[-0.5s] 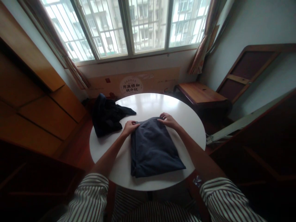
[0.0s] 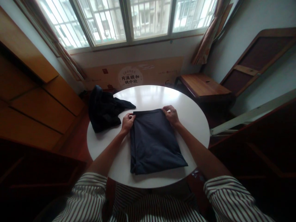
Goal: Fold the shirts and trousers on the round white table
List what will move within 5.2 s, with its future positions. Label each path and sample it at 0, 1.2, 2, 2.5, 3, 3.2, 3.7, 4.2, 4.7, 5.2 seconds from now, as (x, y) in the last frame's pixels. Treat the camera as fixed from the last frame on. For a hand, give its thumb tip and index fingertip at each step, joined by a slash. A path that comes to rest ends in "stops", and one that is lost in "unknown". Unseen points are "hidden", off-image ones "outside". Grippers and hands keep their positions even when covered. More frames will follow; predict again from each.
grey-blue trousers: (154, 142) (155, 142) (154, 143) (157, 139) (163, 138) (155, 133) (150, 134) (149, 135) (146, 138) (149, 138)
left hand: (136, 115)/(135, 115) (138, 120)/(131, 115) (142, 136)/(134, 123) (139, 148)/(137, 126) (137, 134)/(134, 126) (140, 123)/(138, 122) (134, 124)/(130, 121) (133, 146)/(139, 144) (126, 127)/(128, 129) (134, 125)/(130, 130)
right hand: (162, 109)/(163, 110) (162, 114)/(165, 112) (166, 136)/(167, 129) (176, 139)/(172, 124) (181, 121)/(178, 111) (166, 118)/(168, 112) (167, 130)/(172, 115) (171, 139)/(169, 137) (154, 134)/(157, 139) (137, 126)/(136, 127)

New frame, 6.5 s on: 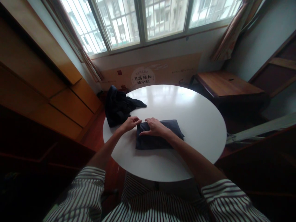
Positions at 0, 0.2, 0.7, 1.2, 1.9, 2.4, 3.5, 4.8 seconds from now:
grey-blue trousers: (158, 138) (163, 133) (161, 134) (160, 133) (153, 134) (157, 133) stops
left hand: (142, 122)/(139, 125) (141, 123)/(138, 125) (139, 124)/(144, 123) (138, 125)/(141, 125) (135, 123)/(138, 122) (142, 148)/(146, 148) (167, 150)/(166, 149) (180, 156)/(182, 153)
right hand: (141, 134)/(145, 123) (139, 128)/(143, 125) (142, 141)/(141, 141) (140, 141)/(140, 143) (150, 133)/(157, 136) (176, 133)/(181, 138) (170, 113)/(172, 118) (160, 120)/(158, 120)

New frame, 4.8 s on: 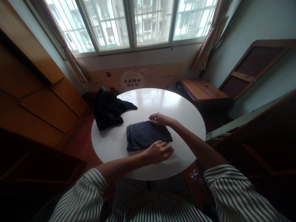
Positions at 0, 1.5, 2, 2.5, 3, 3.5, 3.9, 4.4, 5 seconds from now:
grey-blue trousers: (148, 134) (151, 126) (153, 136) (154, 135) (153, 134) (153, 134) (153, 134) (150, 137) (151, 137)
left hand: (171, 153)/(171, 150) (136, 135)/(141, 132) (139, 131)/(137, 130) (136, 128)/(137, 126) (140, 130)/(134, 124) (138, 124)/(134, 121) (137, 125)/(132, 123) (138, 144)/(134, 146) (133, 146)/(134, 150)
right hand: (151, 121)/(149, 121) (171, 132)/(162, 132) (168, 127)/(168, 123) (166, 120)/(166, 120) (163, 117)/(164, 119) (160, 116)/(161, 118) (162, 118)/(162, 118) (137, 130)/(131, 130) (134, 129)/(134, 131)

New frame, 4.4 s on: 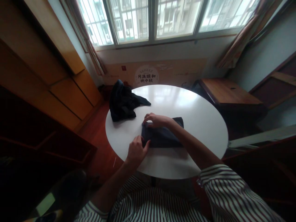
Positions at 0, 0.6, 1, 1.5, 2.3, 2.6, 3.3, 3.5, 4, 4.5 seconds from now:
grey-blue trousers: (162, 135) (162, 135) (161, 135) (164, 134) (164, 133) (164, 133) (162, 130) (164, 129) (174, 125) (175, 127)
left hand: (149, 140)/(144, 142) (144, 141)/(144, 145) (144, 139)/(142, 144) (149, 124)/(145, 121) (146, 119)/(144, 121) (147, 121)/(147, 120) (168, 150)/(170, 134) (172, 136)/(174, 124) (165, 108)/(169, 112) (164, 119)/(167, 119)
right hand: (148, 126)/(143, 125) (146, 125)/(145, 127) (142, 122)/(142, 124) (178, 124)/(179, 121) (180, 119)/(182, 121) (180, 120)/(178, 119) (182, 139)/(173, 138) (181, 129)/(172, 126) (182, 126)/(177, 120) (184, 125)/(179, 118)

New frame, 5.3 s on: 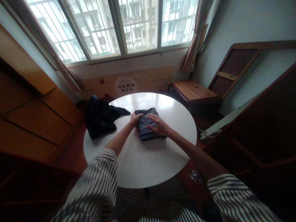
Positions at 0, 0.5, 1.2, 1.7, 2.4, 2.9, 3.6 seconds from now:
grey-blue trousers: (150, 124) (150, 124) (151, 124) (150, 125) (175, 112) (177, 114) (180, 115)
left hand: (144, 113)/(141, 112) (146, 114)/(147, 110) (151, 110)/(149, 110) (134, 119)/(136, 118) (136, 121)/(138, 121) (138, 122)/(139, 121) (98, 113)/(97, 113)
right hand: (147, 127)/(146, 116) (148, 141)/(144, 137) (148, 141)/(141, 136) (153, 142)/(142, 133) (182, 122)/(174, 115) (175, 125)/(170, 119) (158, 122)/(157, 118)

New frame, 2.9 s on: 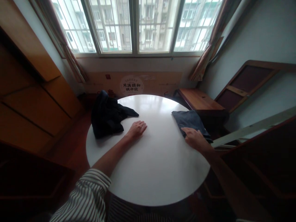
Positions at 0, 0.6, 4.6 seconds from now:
dark navy garment: (104, 117) (105, 113) (154, 126)
left hand: (146, 126)/(146, 125) (105, 111)/(104, 110) (141, 123)/(141, 121)
right hand: (187, 135)/(180, 128) (167, 129)/(166, 124) (177, 122)/(172, 120)

